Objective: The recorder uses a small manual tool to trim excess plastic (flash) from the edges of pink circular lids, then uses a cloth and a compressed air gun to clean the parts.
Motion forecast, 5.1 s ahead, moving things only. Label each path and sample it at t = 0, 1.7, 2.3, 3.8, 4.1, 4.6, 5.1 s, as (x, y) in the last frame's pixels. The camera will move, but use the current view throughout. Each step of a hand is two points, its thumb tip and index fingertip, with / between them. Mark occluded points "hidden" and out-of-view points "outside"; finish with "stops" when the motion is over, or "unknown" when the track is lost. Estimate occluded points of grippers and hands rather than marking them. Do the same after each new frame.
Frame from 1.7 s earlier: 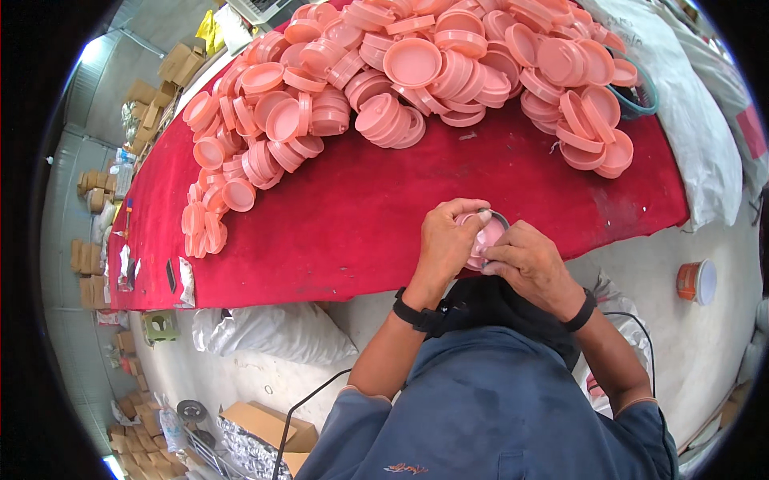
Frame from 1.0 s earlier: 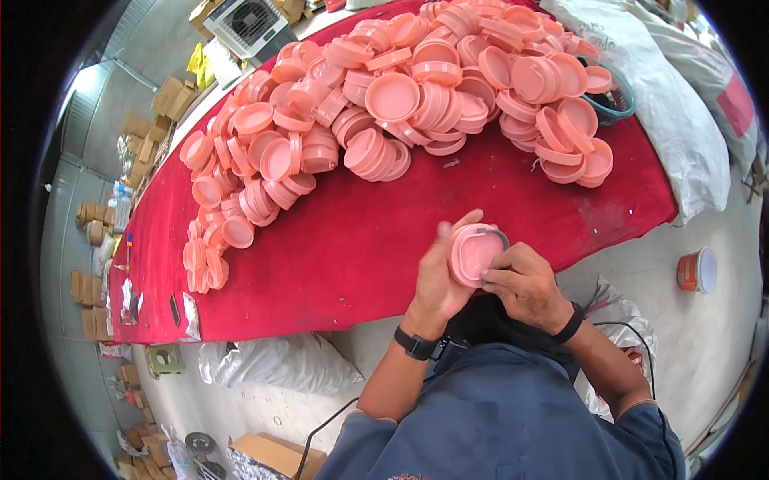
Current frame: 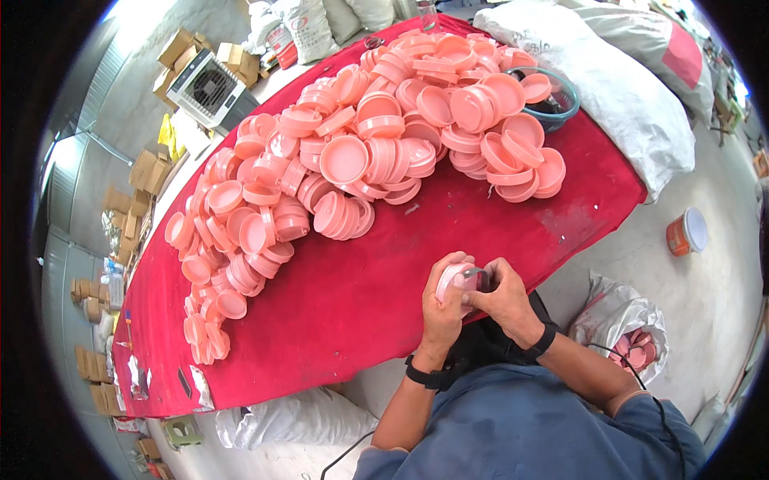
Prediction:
snack in a white printed wrapper: (201, 386) (201, 386) (201, 386) (206, 376) (207, 372) (216, 372) (322, 334)
left hand: (459, 275)/(460, 255) (229, 372)/(222, 371) (211, 396)/(200, 400) (212, 377)/(209, 381) (214, 373)/(211, 375) (218, 365)/(215, 363) (331, 336)/(318, 330)
right hand: (461, 293)/(479, 277) (543, 282)/(539, 273) (353, 376)/(313, 348) (354, 374)/(318, 350) (353, 373)/(317, 349) (346, 365)/(315, 345) (351, 345)/(338, 327)

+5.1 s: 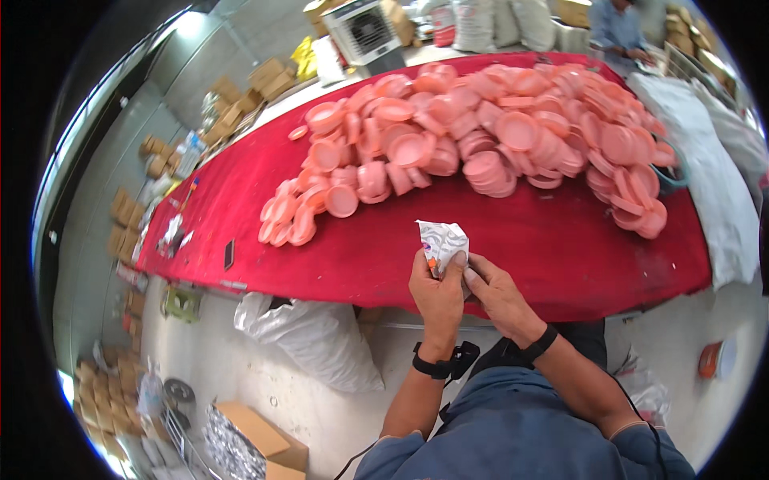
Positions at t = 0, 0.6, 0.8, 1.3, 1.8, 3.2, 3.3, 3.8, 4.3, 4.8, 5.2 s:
snack in a white printed wrapper: (445, 250) (587, 249) (591, 255) (605, 276) hidden (622, 340) (620, 338) (613, 316) (592, 269) (593, 253) (581, 263)
left hand: (457, 253)/(446, 244) (591, 259)/(577, 249) (597, 273)/(578, 251) (587, 235)/(584, 241) (621, 348)/(627, 321) (612, 315)/(619, 286) (608, 322)/(608, 292) (585, 279)/(591, 262) (527, 224)/(537, 219) (475, 246)/(479, 252) (468, 269)/(463, 275)
right hand: (464, 272)/(454, 256) (568, 282)/(565, 271) (571, 282)/(564, 270) (578, 295)/(568, 282) (671, 317)/(648, 334) (619, 331)/(611, 323) (611, 333)/(606, 325) (580, 313)/(591, 310) (569, 271)/(555, 264) (573, 257)/(558, 248) (566, 266)/(547, 257)

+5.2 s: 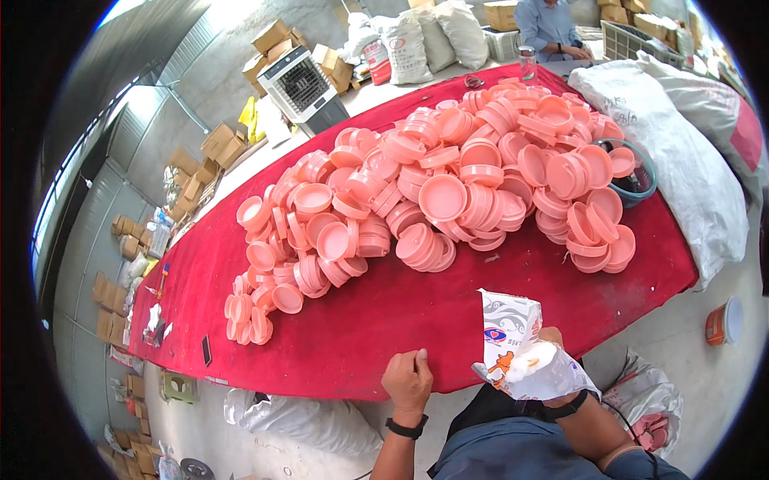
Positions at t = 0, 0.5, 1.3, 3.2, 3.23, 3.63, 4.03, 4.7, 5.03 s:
snack in a white printed wrapper: (526, 354) (515, 359) (503, 370) (576, 441) (576, 441) (589, 447) (590, 452) (565, 372) (536, 348)
right hand: (515, 347)/(496, 337) (499, 352)/(481, 345) (483, 365)/(469, 346) (544, 434)/(514, 437) (554, 449)/(523, 454) (562, 452)/(535, 455) (560, 453)/(535, 454) (528, 364)/(507, 366) (509, 357)/(500, 347)

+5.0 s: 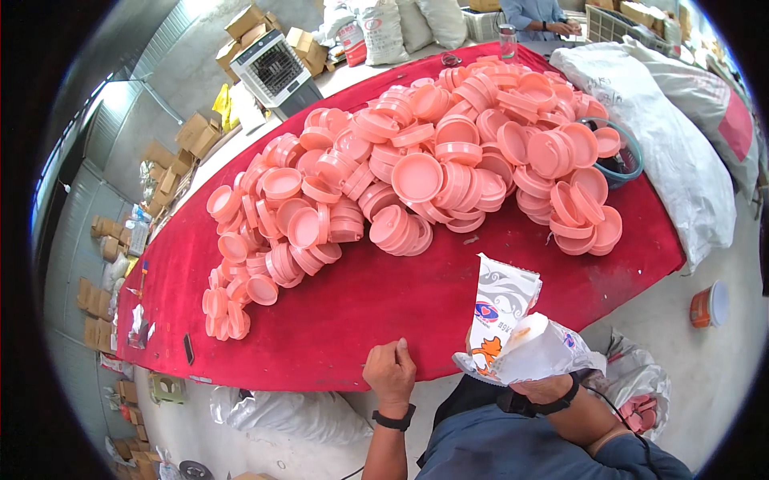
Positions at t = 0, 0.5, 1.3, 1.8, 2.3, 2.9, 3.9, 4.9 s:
snack in a white printed wrapper: (519, 336) (543, 324) (540, 310) (540, 312) (534, 326) (521, 406) (509, 466) (483, 476)
right hand: (491, 347)/(481, 336) (543, 320)/(492, 322) (508, 350)/(507, 326) (507, 355)/(506, 332) (499, 368)/(494, 346) (496, 409)/(482, 394) outside outside/(457, 479)

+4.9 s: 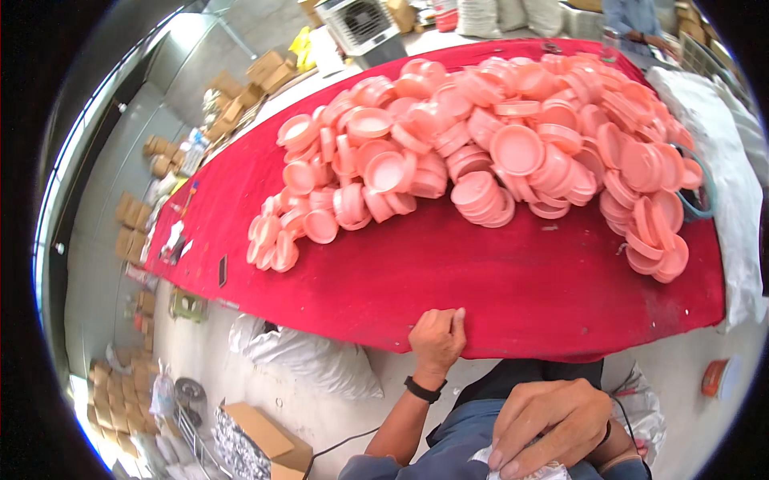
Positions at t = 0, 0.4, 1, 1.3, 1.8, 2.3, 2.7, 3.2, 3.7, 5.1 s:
snack in a white printed wrapper: (523, 472) (490, 477) (496, 471) (501, 435) (494, 341) (445, 310) (307, 283) (284, 293) stops
left hand: (461, 310)/(456, 317) (461, 311)/(455, 318) (460, 311)/(455, 318) (459, 311)/(454, 317) (484, 404)/(465, 309) (437, 315)/(433, 301) (297, 275)/(302, 282) (258, 314)/(259, 316) (340, 312)/(342, 299) (480, 292)/(488, 276)
right hand: outside/(510, 472) outside/(463, 476) (478, 445)/(463, 448) (475, 416)/(468, 405) (482, 352)/(473, 338) (450, 337)/(445, 325) (371, 332)/(369, 298) (390, 334)/(368, 312) (365, 337)/(355, 315) (365, 335)/(353, 314)

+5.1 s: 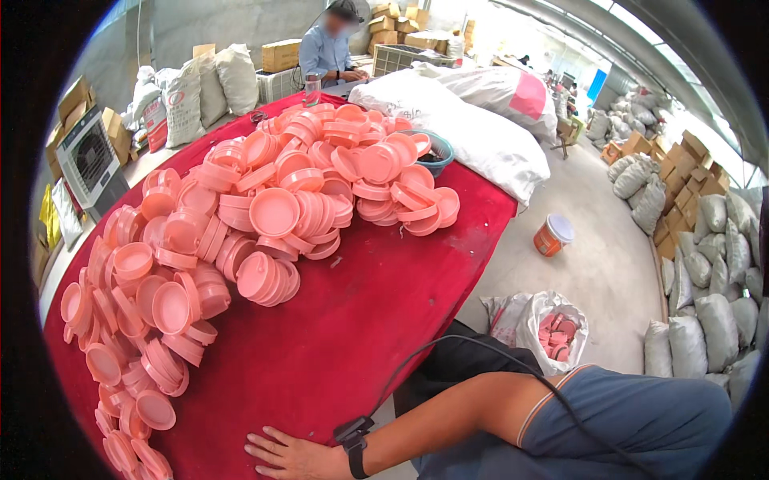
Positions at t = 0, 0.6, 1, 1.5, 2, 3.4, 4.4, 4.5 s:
left hand: (322, 365)/(316, 348) (328, 366)/(322, 349) outside outside unknown

